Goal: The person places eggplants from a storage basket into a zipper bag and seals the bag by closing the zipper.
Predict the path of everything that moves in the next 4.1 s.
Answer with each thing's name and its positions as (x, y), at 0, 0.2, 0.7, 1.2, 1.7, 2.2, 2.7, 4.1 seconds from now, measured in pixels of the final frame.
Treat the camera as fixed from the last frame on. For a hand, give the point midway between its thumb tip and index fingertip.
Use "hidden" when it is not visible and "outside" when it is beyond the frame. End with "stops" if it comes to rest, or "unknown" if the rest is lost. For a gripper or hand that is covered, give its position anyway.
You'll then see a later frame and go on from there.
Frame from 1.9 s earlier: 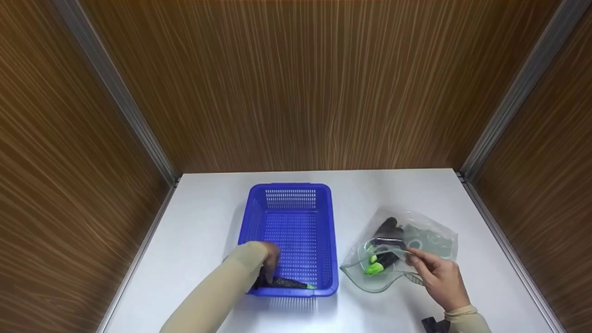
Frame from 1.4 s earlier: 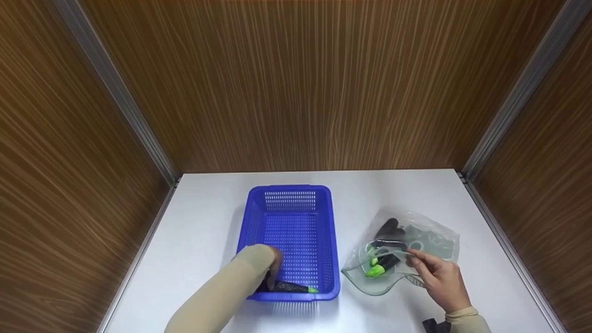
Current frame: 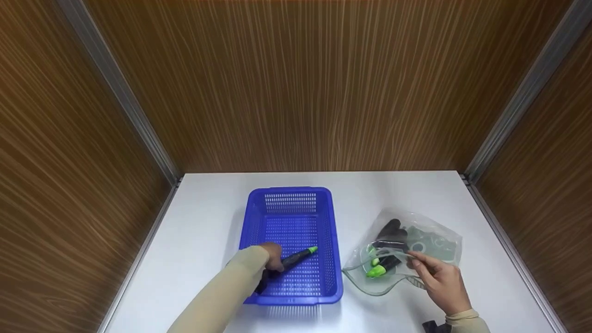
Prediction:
dark purple eggplant with green stem: (290, 262) (289, 261) (289, 261) (288, 261) (289, 261) (289, 261) (290, 257) (293, 244)
left hand: (283, 266) (284, 267) (282, 269) (281, 270) (280, 270) (280, 268) (282, 265) (284, 254)

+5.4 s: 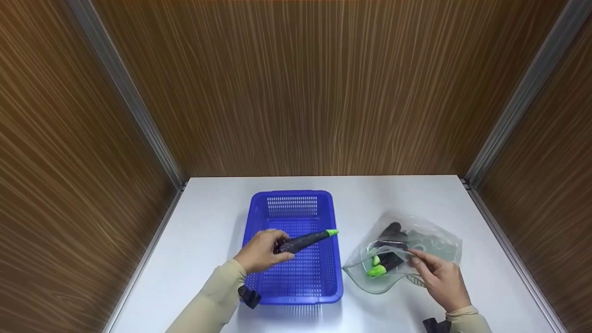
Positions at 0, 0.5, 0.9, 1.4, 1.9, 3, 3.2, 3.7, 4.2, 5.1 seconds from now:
dark purple eggplant with green stem: (302, 242) (314, 245) (326, 251) (334, 259) (343, 265) (360, 267) (365, 267) (374, 268) (383, 269) (395, 268)
left hand: (298, 247) (307, 249) (318, 255) (326, 263) (337, 268) (354, 268) (359, 267) (368, 268) (377, 271) (389, 272)

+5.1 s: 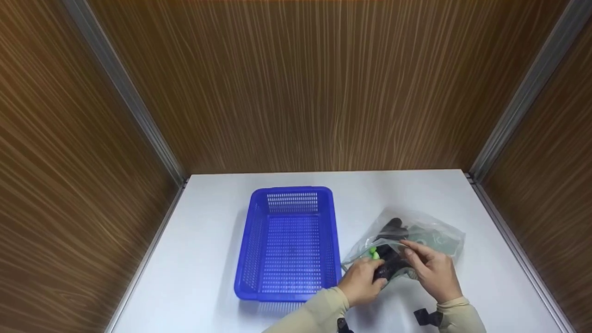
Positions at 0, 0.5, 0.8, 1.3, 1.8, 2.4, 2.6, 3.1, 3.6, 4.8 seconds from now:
dark purple eggplant with green stem: (394, 265) (396, 265) (396, 267) (395, 266) (395, 265) (395, 262) (396, 262) (398, 259) (398, 258) (387, 254)
left hand: (389, 268) (390, 267) (391, 270) (390, 273) (387, 273) (388, 273) (387, 269) (357, 238) (367, 255) (351, 240)
right hand: (408, 243) (407, 245) (406, 246) (407, 248) (408, 248) (411, 247) (414, 245) (420, 241) (425, 239) (425, 256)

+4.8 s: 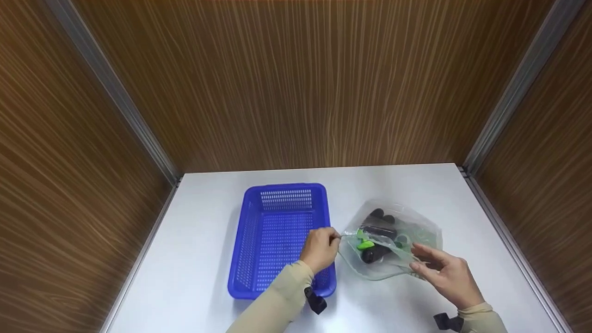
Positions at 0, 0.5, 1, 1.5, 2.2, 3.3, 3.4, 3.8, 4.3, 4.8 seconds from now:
left hand: (344, 236) (344, 236) (343, 236) (342, 237) (337, 236) (374, 230) (378, 232) (396, 239) (408, 246) (411, 248)
right hand: (417, 251) (426, 258) (430, 256) (432, 260) (438, 242) (428, 241) (427, 241) (425, 243) (422, 246) (421, 249)

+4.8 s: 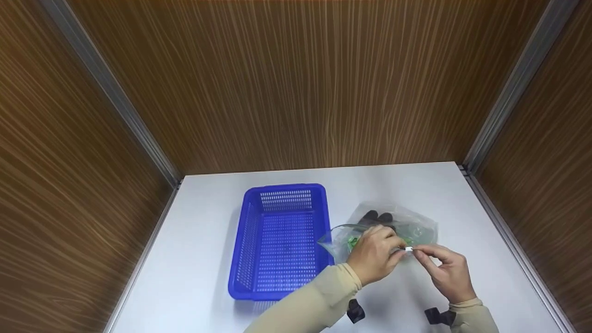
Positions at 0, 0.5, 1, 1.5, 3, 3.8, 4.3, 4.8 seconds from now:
clear zipper bag with green seal: (388, 234) (388, 234) (387, 234) (388, 233) (394, 234) (399, 234) stops
left hand: (410, 247) (411, 246) (406, 246) (401, 246) (387, 249) (378, 246) (368, 246) (360, 246)
right hand: (420, 248) (420, 247) (424, 246) (428, 245) (451, 245) (459, 244) (468, 244) (473, 243)

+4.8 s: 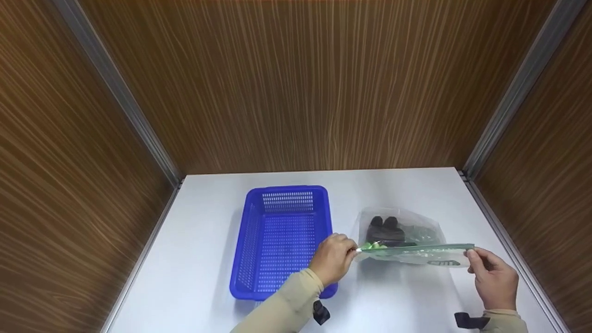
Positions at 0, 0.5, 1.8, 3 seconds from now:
dark purple eggplant with green stem: (401, 246) (406, 245) (400, 231) (399, 231)
left hand: (362, 248) (369, 258) (373, 296) (367, 296)
right hand: (474, 247) (472, 244) (445, 264) (444, 277)

